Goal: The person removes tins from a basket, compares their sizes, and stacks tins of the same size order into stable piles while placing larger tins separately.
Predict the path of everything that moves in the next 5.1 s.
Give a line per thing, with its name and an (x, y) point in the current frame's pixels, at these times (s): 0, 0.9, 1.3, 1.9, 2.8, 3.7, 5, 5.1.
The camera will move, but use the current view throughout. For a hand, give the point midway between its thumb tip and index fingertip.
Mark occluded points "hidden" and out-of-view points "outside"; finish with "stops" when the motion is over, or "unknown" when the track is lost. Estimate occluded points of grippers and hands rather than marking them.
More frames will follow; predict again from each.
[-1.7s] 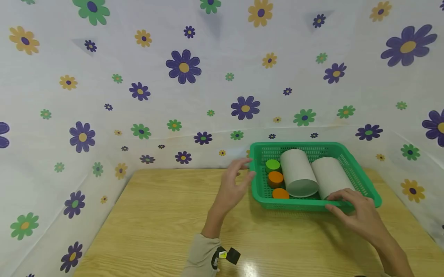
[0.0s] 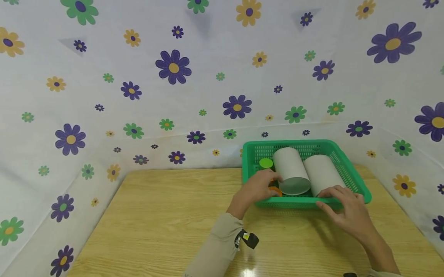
small orange tin: (275, 192) (277, 192) (276, 190) (279, 189) (273, 182) (247, 172) (223, 176) (223, 176)
left hand: (279, 186) (276, 188) (276, 189) (279, 189) (275, 181) (252, 171) (229, 173) (229, 174)

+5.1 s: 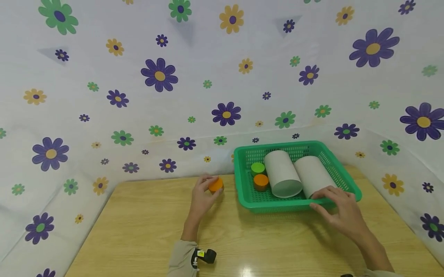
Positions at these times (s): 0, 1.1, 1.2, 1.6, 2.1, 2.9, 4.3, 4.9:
left hand: (222, 182) (222, 187) (222, 187) (222, 187) (220, 180) (237, 176) (266, 174) (266, 176)

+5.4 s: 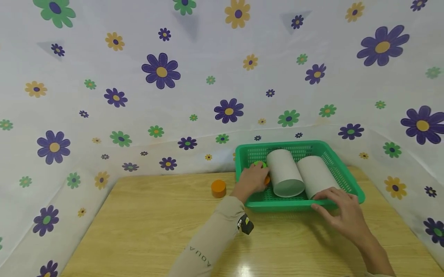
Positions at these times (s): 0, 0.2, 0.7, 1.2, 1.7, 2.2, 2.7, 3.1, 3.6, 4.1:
small orange tin: (267, 180) (267, 180) (267, 181) (265, 180) (264, 179) (260, 177) (248, 178) (240, 179) (226, 175) (219, 177)
left hand: (267, 178) (266, 178) (266, 179) (266, 177) (268, 178) (266, 176) (255, 177) (248, 178) (234, 173) (226, 173)

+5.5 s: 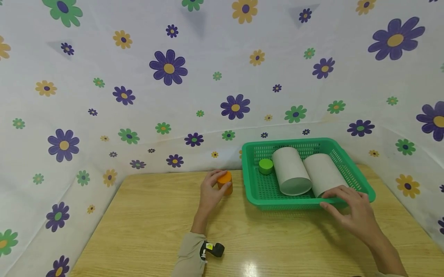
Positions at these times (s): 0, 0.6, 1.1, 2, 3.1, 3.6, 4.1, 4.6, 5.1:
left hand: (230, 176) (229, 176) (230, 175) (235, 172) (264, 160) (271, 162) (271, 166) stops

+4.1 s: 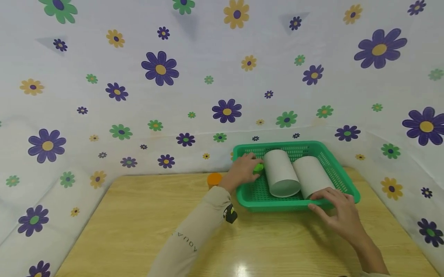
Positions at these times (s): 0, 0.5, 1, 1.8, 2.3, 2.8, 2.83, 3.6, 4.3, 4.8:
small green tin: (258, 168) (259, 167) (259, 168) (258, 169) (257, 171) (253, 170) (253, 170) (240, 168) (221, 171) (212, 171)
left hand: (262, 168) (261, 166) (262, 168) (260, 168) (260, 171) (257, 170) (256, 170) (245, 167) (227, 169) (216, 169)

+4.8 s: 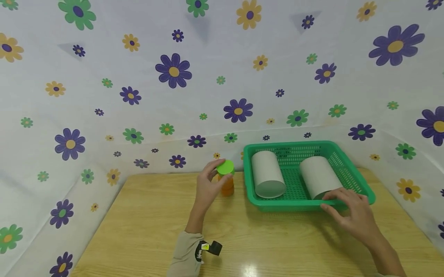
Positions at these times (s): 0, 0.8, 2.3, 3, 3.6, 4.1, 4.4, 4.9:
left hand: (229, 166) (227, 169) (227, 167) (241, 165) (263, 166) (268, 161) (267, 158) (272, 157)

